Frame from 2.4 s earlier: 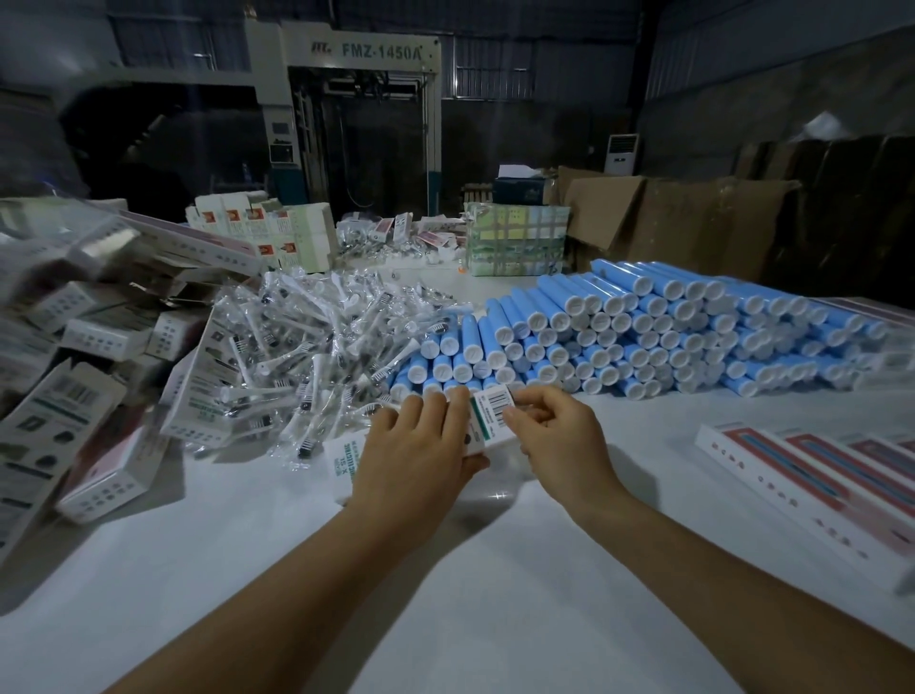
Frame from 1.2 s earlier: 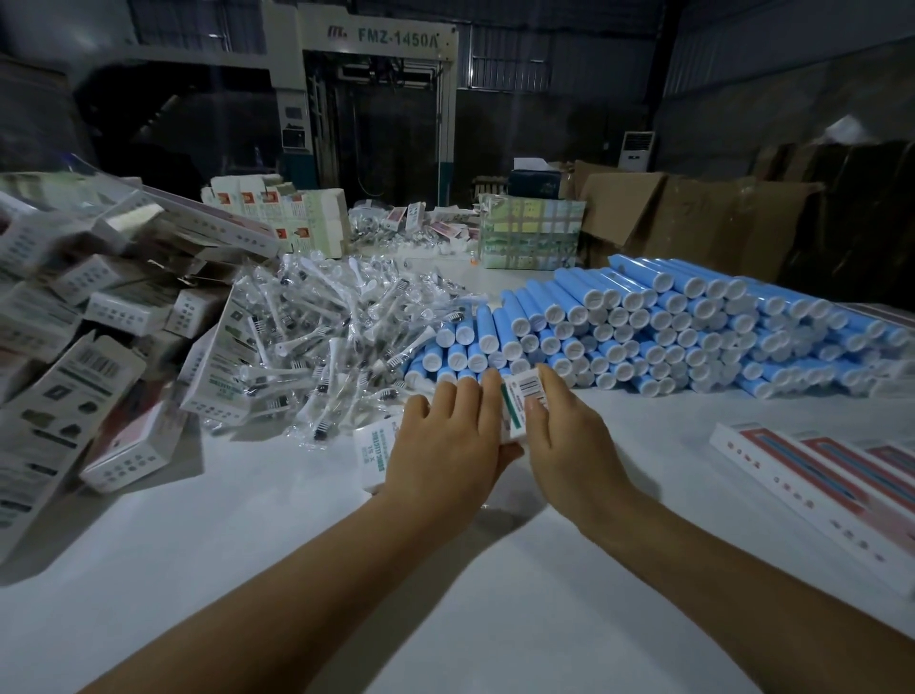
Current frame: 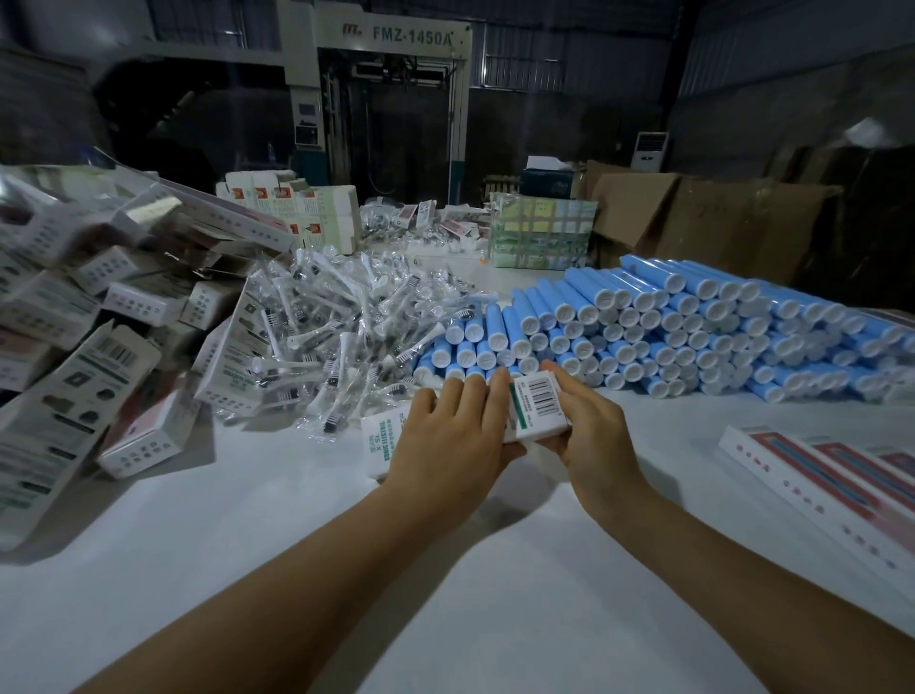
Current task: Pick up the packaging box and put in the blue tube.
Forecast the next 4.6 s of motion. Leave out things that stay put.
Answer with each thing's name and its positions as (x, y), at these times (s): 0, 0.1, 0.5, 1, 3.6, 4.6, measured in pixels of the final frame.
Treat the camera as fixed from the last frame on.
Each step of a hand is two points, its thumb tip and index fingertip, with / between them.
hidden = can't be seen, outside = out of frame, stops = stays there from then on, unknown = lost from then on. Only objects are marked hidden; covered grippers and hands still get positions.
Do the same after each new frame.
white and red packaging box: (466, 425) (466, 423) (454, 417) (456, 417) (812, 497) (812, 497)
left hand: (511, 442)/(480, 372) (511, 440)/(480, 372) (504, 435)/(469, 368) (516, 421)/(472, 363) (494, 426)/(499, 452) (407, 346)/(392, 374)
right hand: (554, 393)/(537, 360) (551, 389)/(544, 352) (545, 392)/(528, 378) (530, 395)/(532, 352) (701, 403)/(687, 397) (496, 437)/(493, 453)

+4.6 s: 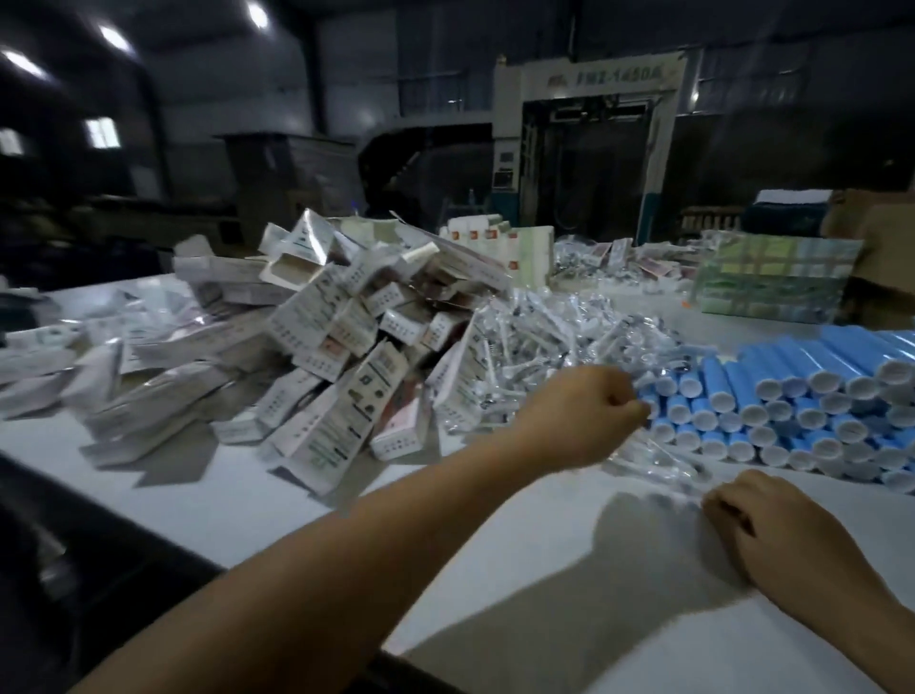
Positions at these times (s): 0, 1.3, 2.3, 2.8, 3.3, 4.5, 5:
white and red packaging box: (340, 416) (625, 448) (659, 494) (672, 496) (665, 494) (699, 519) (685, 516)
left hand: (632, 394)/(612, 420) (651, 466)/(660, 396) (751, 531)/(722, 447) (762, 523)/(734, 452) (753, 528)/(723, 459) (812, 561)/(757, 467) unknown
right hand: (715, 509)/(709, 527) (770, 448)/(742, 483) (898, 337)/(883, 347) unknown

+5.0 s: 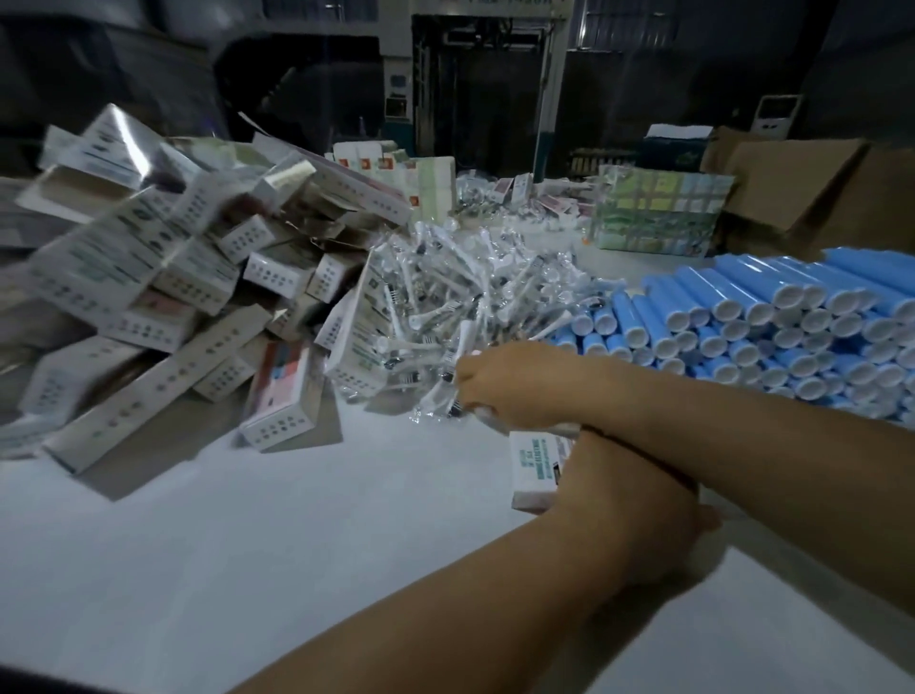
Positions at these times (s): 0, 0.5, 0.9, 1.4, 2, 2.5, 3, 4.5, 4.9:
white and red packaging box: (617, 464) (604, 462) (594, 433) (588, 429) (579, 431) (587, 437) (597, 428) stops
white brush head in clear wrapper: (466, 389) (695, 319) (740, 392) hidden hidden hidden hidden hidden hidden
right hand: (473, 400)/(462, 401) (701, 287)/(726, 241) (779, 360)/(798, 375) (766, 376)/(745, 397) (696, 412)/(715, 360) (691, 417)/(683, 404) (739, 381)/(689, 377) (722, 405)/(694, 371) (714, 409)/(685, 380)

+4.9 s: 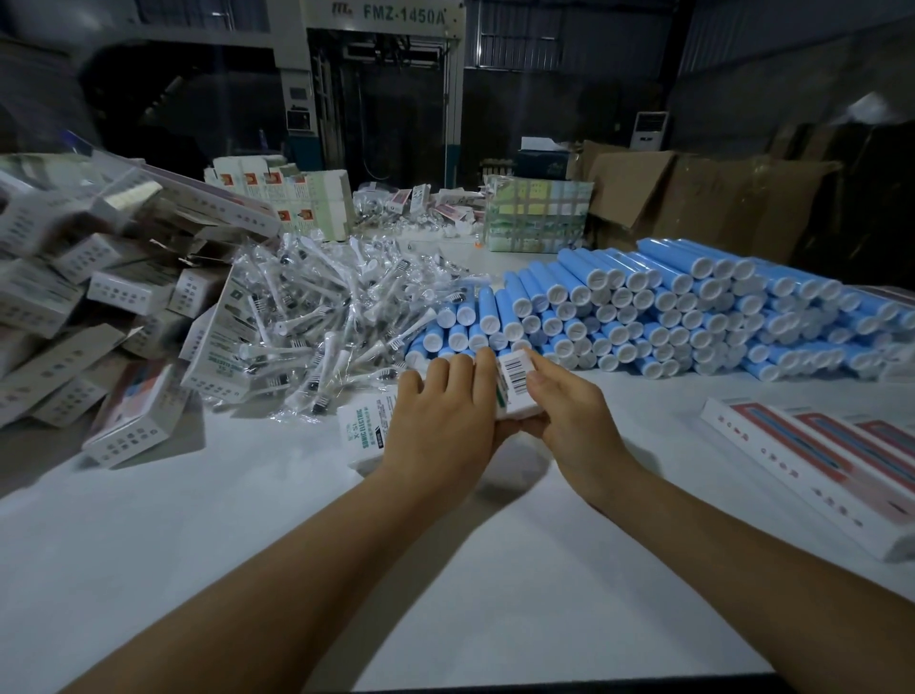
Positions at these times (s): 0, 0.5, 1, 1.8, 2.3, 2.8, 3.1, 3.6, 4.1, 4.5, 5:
white and red packaging box: (440, 409) (445, 412) (443, 413) (438, 410) (437, 405) (417, 386) (431, 385) (519, 355) (823, 482) (799, 470) (799, 470)
left hand: (516, 406)/(466, 355) (517, 415)/(470, 358) (524, 410)/(472, 362) (516, 400)/(467, 339) (505, 383)/(468, 319) (350, 318)/(423, 342) (375, 320)/(440, 344) (424, 344)/(465, 372) (467, 378)/(488, 396) (514, 444)/(530, 460) (510, 452)/(505, 475)
right hand: (529, 375)/(511, 354) (536, 378)/(514, 357) (527, 381)/(520, 349) (507, 387)/(512, 347) (500, 376)/(506, 329) (445, 417)/(455, 354) (439, 427)/(452, 354) (559, 388)/(554, 323) (827, 500)/(830, 453) (724, 394)/(716, 374) (490, 423)/(474, 429)

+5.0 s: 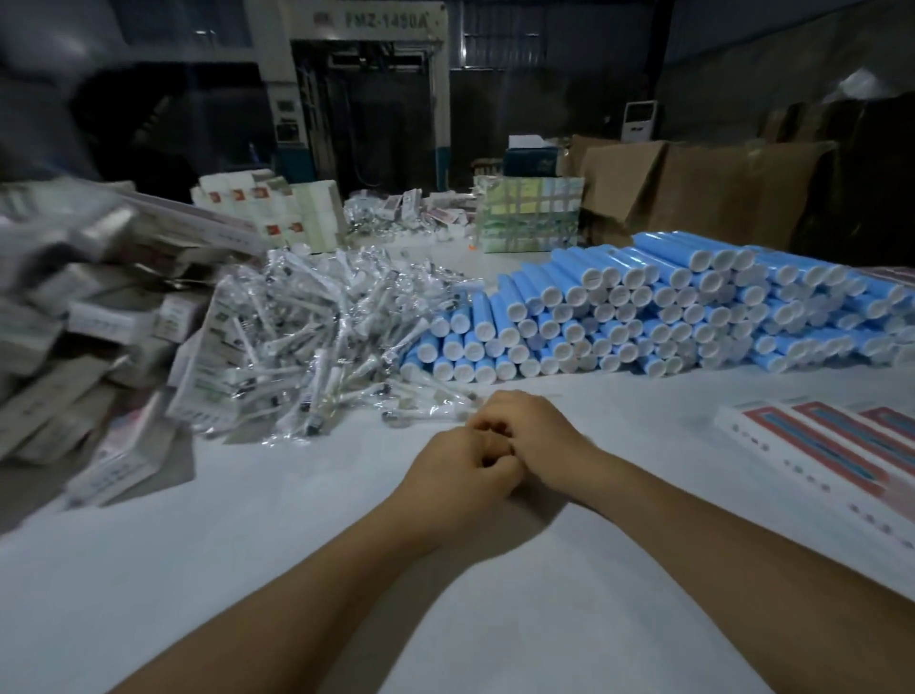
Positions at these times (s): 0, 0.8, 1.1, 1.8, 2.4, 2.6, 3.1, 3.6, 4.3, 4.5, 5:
white and red packaging box: hidden hidden hidden (401, 368) (436, 415) (429, 436) (443, 449) (447, 439) (430, 427) (432, 430) (445, 456)
blue tube with white end: (671, 250) (671, 250) (671, 250) (671, 250) (671, 250) (671, 250) (642, 256) (628, 210) (540, 391) hidden hidden

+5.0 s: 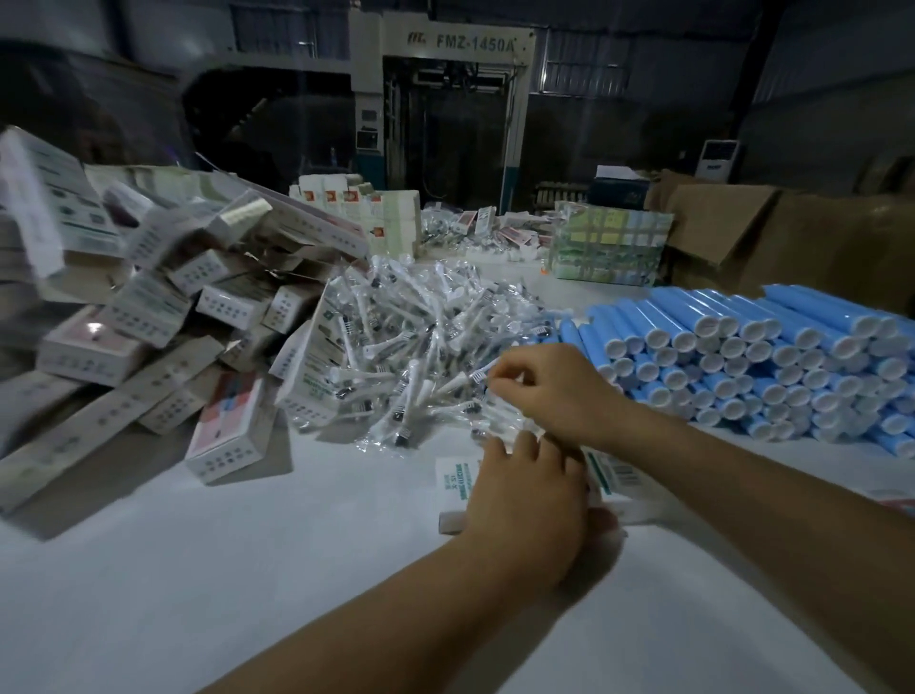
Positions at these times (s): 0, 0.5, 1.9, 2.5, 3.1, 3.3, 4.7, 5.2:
white and red packaging box: (540, 491) (528, 488) (510, 441) (526, 455) (527, 462) (527, 462) (542, 462) (547, 465)
white brush head in clear wrapper: hidden (453, 386) (644, 420) hidden hidden hidden hidden hidden
left hand: (600, 496)/(559, 448) (604, 496)/(560, 463) (582, 449)/(528, 394) (604, 470)/(540, 409) (595, 490)/(543, 417) (602, 482)/(550, 408) (620, 475)/(547, 420) (619, 482)/(553, 412)
right hand: (486, 375)/(487, 388) (477, 386)/(471, 400) (675, 426)/(658, 416) (625, 447)/(624, 400) (629, 444)/(621, 436) (624, 445)/(611, 427) (648, 415)/(611, 413) (652, 427)/(623, 408)

